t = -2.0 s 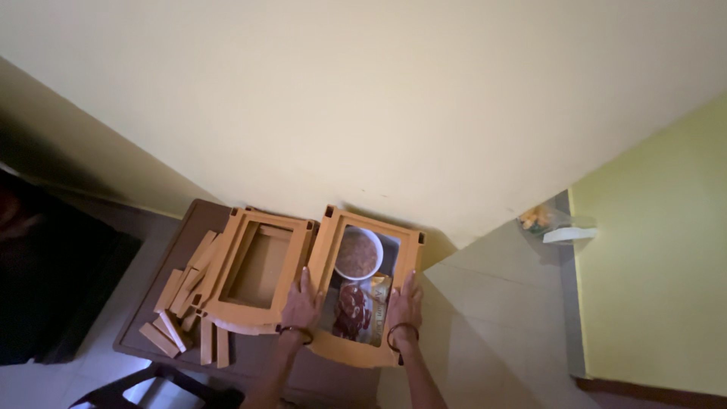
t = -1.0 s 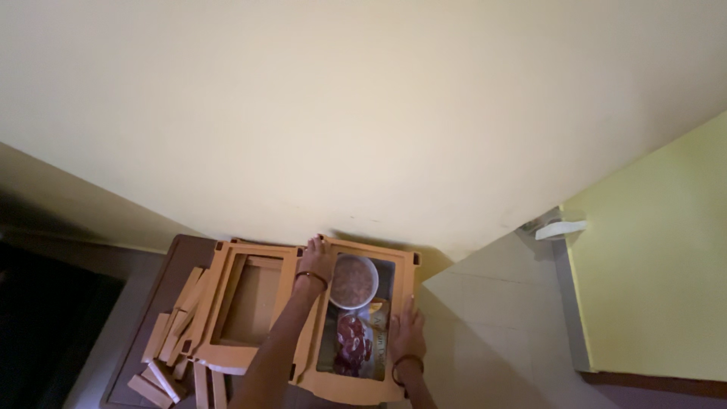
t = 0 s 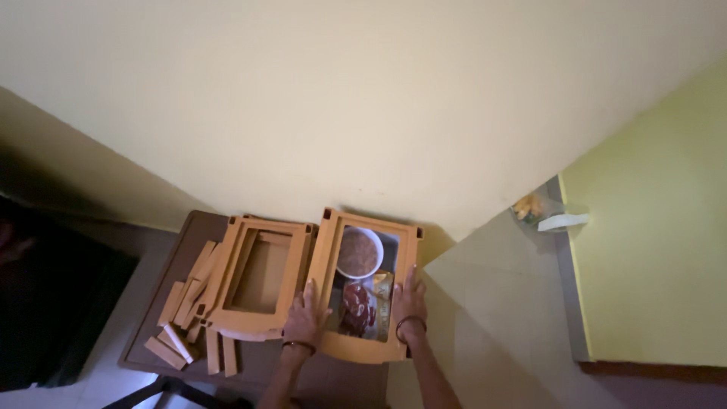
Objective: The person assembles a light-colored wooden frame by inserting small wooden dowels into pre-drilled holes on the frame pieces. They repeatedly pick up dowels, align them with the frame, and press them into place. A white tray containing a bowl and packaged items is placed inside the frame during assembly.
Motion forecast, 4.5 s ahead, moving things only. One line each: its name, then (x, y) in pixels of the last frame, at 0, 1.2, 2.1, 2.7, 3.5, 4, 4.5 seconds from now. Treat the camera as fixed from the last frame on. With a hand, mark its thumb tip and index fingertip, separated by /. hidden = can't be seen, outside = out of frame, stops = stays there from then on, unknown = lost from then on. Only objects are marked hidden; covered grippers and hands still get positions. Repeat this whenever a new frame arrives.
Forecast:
right hand: (395, 285)/(415, 265) (398, 302)/(418, 281) (398, 300)/(418, 279) (400, 272)/(417, 254) (403, 248)/(412, 229) (359, 239)/(360, 219) (335, 244)/(339, 212)

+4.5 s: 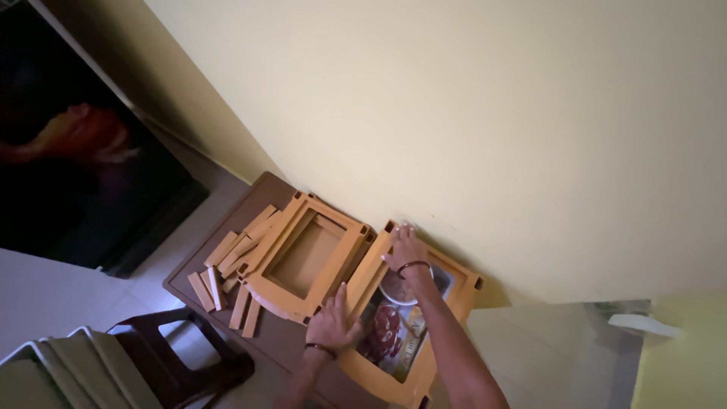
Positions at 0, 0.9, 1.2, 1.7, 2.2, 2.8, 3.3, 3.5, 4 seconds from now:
left hand: (359, 322)/(338, 282) (360, 318)/(340, 278) (360, 318)/(340, 279) (362, 319)/(341, 280) (358, 316)/(340, 279) (290, 383)/(265, 354) outside/(256, 381) outside/(255, 379) outside/(239, 382)
right hand: (383, 257)/(399, 226) (422, 353)/(451, 335) (424, 355)/(452, 343) (427, 352)/(453, 339) (424, 353)/(451, 341) (422, 350)/(450, 336) (401, 379)/(424, 360) (387, 393)/(406, 367) (327, 398)/(334, 371)

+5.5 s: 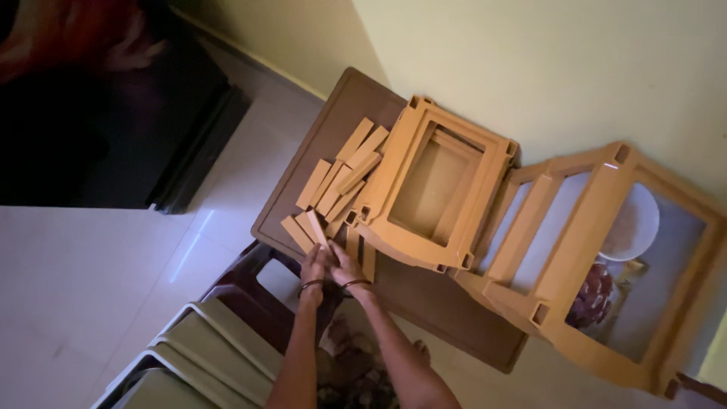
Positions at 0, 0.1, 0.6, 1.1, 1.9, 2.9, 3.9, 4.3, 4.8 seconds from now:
orange plastic rectangular post: (318, 231) (319, 230) (330, 243) (436, 300) (615, 347) (694, 338) outside outside outside
left hand: (322, 248)/(318, 242) (324, 246)/(319, 240) (337, 253)/(335, 245) (413, 295)/(409, 276) (570, 345)/(560, 315) (621, 329)/(632, 301) (530, 306)/(504, 241) (561, 325)/(514, 247) (559, 327)/(518, 249)
right hand: (323, 262)/(329, 238) (324, 263)/(326, 239) (344, 284)/(343, 258) (423, 337)/(421, 309) (584, 366)/(590, 343) (648, 336)/(661, 311) (695, 273)/(703, 256) outside outside

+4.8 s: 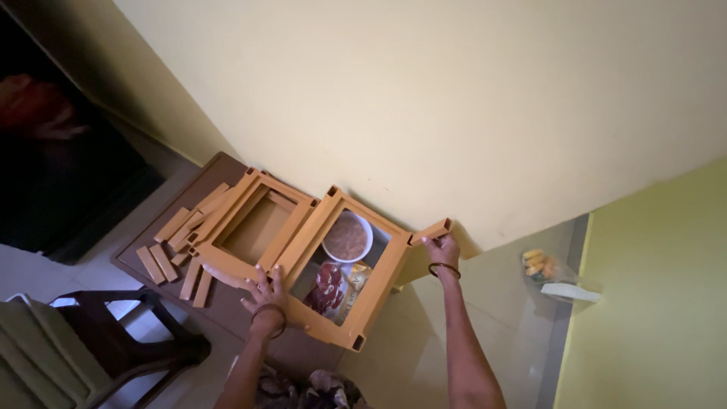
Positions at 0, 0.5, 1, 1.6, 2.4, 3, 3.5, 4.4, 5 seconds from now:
left hand: (304, 327)/(277, 266) (288, 303)/(276, 260) (310, 331)/(276, 266) (307, 329)/(277, 268) (307, 330)/(275, 265) (307, 330)/(277, 266) (299, 320)/(277, 261) (282, 301)/(276, 269) (286, 310)/(274, 272)
right hand: (424, 237)/(432, 228) (419, 240)/(429, 233) (419, 240)/(428, 233) (421, 235)/(435, 220) (425, 229)/(426, 236) (415, 226)/(424, 230) (431, 247)/(435, 236) (420, 211)/(413, 211) (419, 213)/(413, 213)

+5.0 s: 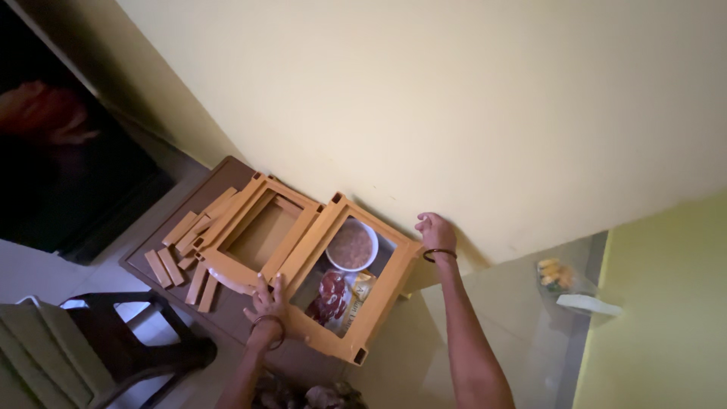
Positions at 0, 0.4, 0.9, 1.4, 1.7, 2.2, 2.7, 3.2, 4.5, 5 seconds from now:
left hand: (291, 315)/(280, 276) (295, 319)/(280, 272) (302, 331)/(278, 273) (292, 318)/(284, 276) (284, 314)/(289, 278) (276, 302)/(284, 277) (275, 313)/(280, 284) (273, 315)/(279, 285) (208, 321)/(202, 318) (208, 312)/(204, 305)
right hand: (427, 220)/(421, 219) (429, 230)/(438, 220) (336, 334)/(343, 317) (338, 352)/(337, 321) (339, 360)/(337, 322) (336, 351)/(333, 319) (336, 347)/(336, 319) (331, 352)/(336, 319) (210, 326)/(210, 315) (212, 318)/(220, 307)

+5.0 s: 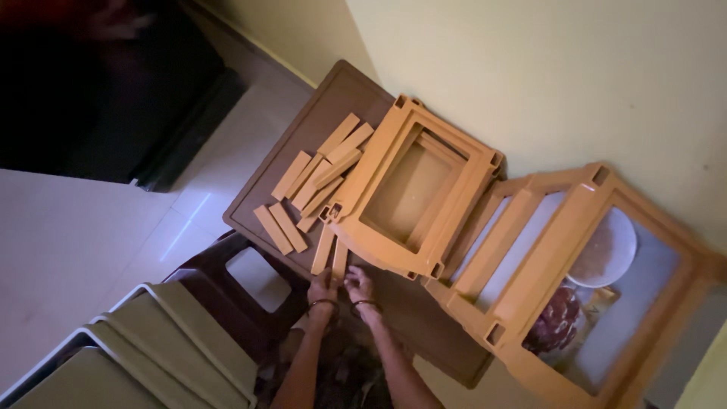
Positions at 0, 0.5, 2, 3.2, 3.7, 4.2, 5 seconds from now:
orange plastic rectangular post: (340, 260) (345, 274) (502, 292) (549, 241) (545, 137) (549, 127) (543, 128)
left hand: (339, 271)/(330, 260) (341, 290)/(337, 283) (493, 326)/(481, 300) (545, 252)/(538, 245) (560, 153)/(563, 123) (557, 145)/(567, 115) (553, 141)/(549, 116)
right hand: (343, 276)/(347, 261) (340, 291)/(345, 283) (510, 329)/(505, 305) (579, 281)/(575, 262) (599, 309)/(620, 298) (597, 325)/(612, 308) (599, 320)/(610, 305)

